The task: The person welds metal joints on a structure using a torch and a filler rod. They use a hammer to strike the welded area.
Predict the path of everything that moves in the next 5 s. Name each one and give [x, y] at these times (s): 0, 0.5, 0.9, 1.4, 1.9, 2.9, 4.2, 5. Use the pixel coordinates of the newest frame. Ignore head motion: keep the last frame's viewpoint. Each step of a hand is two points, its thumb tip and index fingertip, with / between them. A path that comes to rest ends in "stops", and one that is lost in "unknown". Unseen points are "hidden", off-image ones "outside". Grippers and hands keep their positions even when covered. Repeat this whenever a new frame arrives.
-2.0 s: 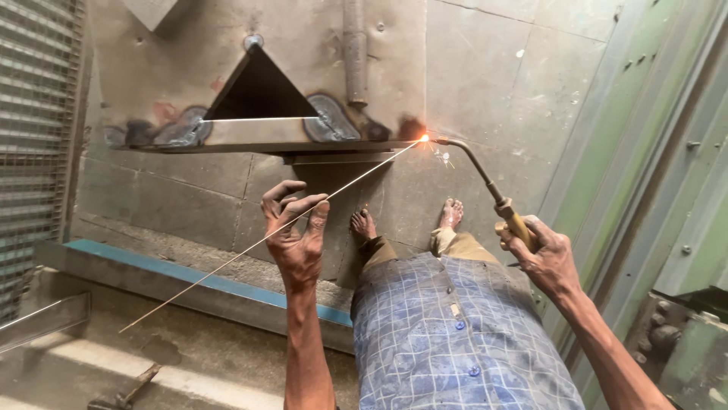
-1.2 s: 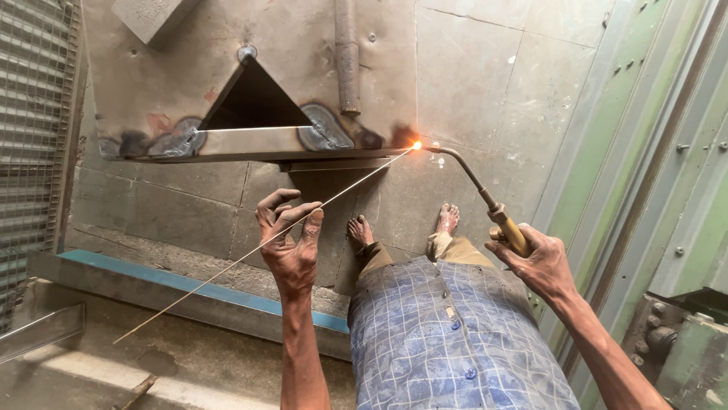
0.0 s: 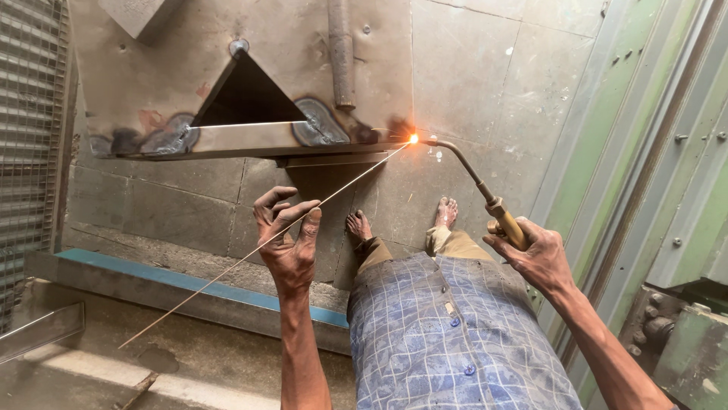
long thin filler rod: [265, 244] [261, 236] [252, 242] [257, 239] [250, 233] [245, 228] stops
left hand: [322, 213]/[315, 203] [316, 205]/[311, 196] [316, 208]/[310, 201] [318, 207]/[312, 198] [316, 201]/[311, 194] stops

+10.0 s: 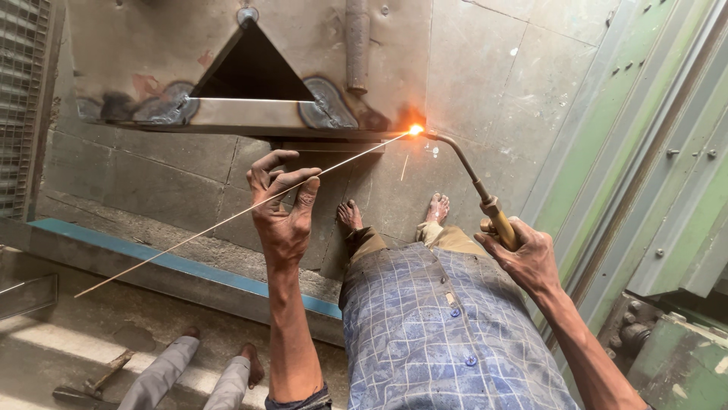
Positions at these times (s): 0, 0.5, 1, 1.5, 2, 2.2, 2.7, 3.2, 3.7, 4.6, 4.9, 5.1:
gas welding torch with brass handle: [482, 192] [483, 194] [481, 191] [505, 189] [489, 193] stops
long thin filler rod: [242, 213] [245, 214] [243, 217] [241, 218] [233, 218] [230, 219] [232, 222] [246, 196] [219, 224] [214, 244] stops
left hand: [321, 182]/[317, 172] [319, 182]/[315, 172] [321, 182]/[316, 172] [310, 183]/[308, 173] [300, 182]/[299, 173] [300, 180]/[298, 172] [302, 184]/[299, 176] [264, 191]/[269, 184] [237, 195]/[235, 189] [254, 190]/[255, 184] [258, 188]/[260, 182] [263, 188]/[263, 182]
right hand: [478, 242]/[488, 226] [480, 237]/[489, 223] [479, 240]/[487, 225] [502, 227]/[505, 214] [487, 240]/[499, 231] stops

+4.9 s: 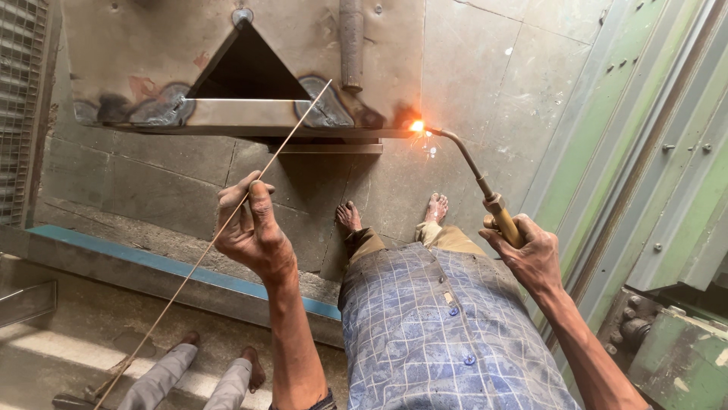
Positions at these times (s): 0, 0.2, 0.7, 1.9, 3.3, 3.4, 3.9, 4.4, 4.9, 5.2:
long thin filler rod: [214, 241] [211, 244] [232, 232] [230, 233] [213, 232] [211, 219] [220, 224] stops
left hand: [256, 186]/[258, 180] [261, 185]/[261, 180] [303, 186]/[302, 180] [307, 184]/[307, 178] [249, 187]/[255, 184] [236, 187]/[240, 185] [262, 187]/[264, 180] [264, 188]/[267, 182] stops

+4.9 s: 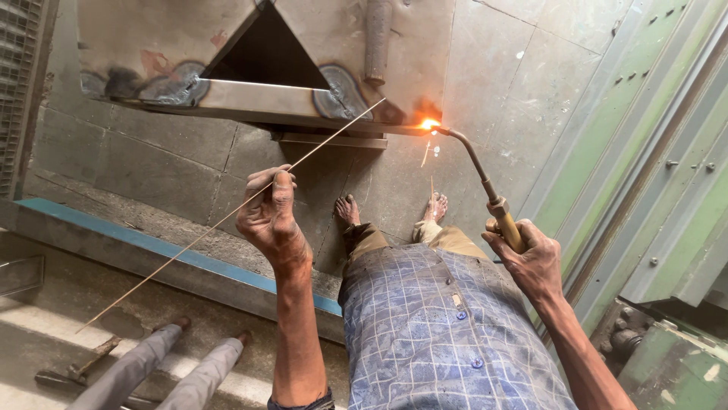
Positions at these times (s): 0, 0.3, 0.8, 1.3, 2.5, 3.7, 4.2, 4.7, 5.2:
gas welding torch with brass handle: [490, 191] [489, 191] [503, 201] [497, 193] [492, 191] [491, 191] [492, 191] [495, 194] [506, 197]
long thin filler rod: [231, 214] [230, 214] [261, 198] [259, 219] [259, 210] [257, 210] [237, 210] [235, 212] [189, 257]
left hand: [284, 177]/[286, 174] [284, 179]/[286, 173] [281, 186]/[284, 184] [334, 179]/[333, 170] [335, 177]/[332, 167] [328, 175]/[327, 168] [301, 177]/[299, 170] [298, 178]/[298, 172] [168, 255]/[203, 240]
right hand: [487, 239]/[499, 234] [487, 241]/[499, 234] [505, 235]/[512, 222] [498, 234]/[503, 222] [494, 234]/[499, 221] [492, 233]/[497, 223] [493, 235]/[498, 223] [497, 237]/[502, 224] [504, 246]/[516, 217]

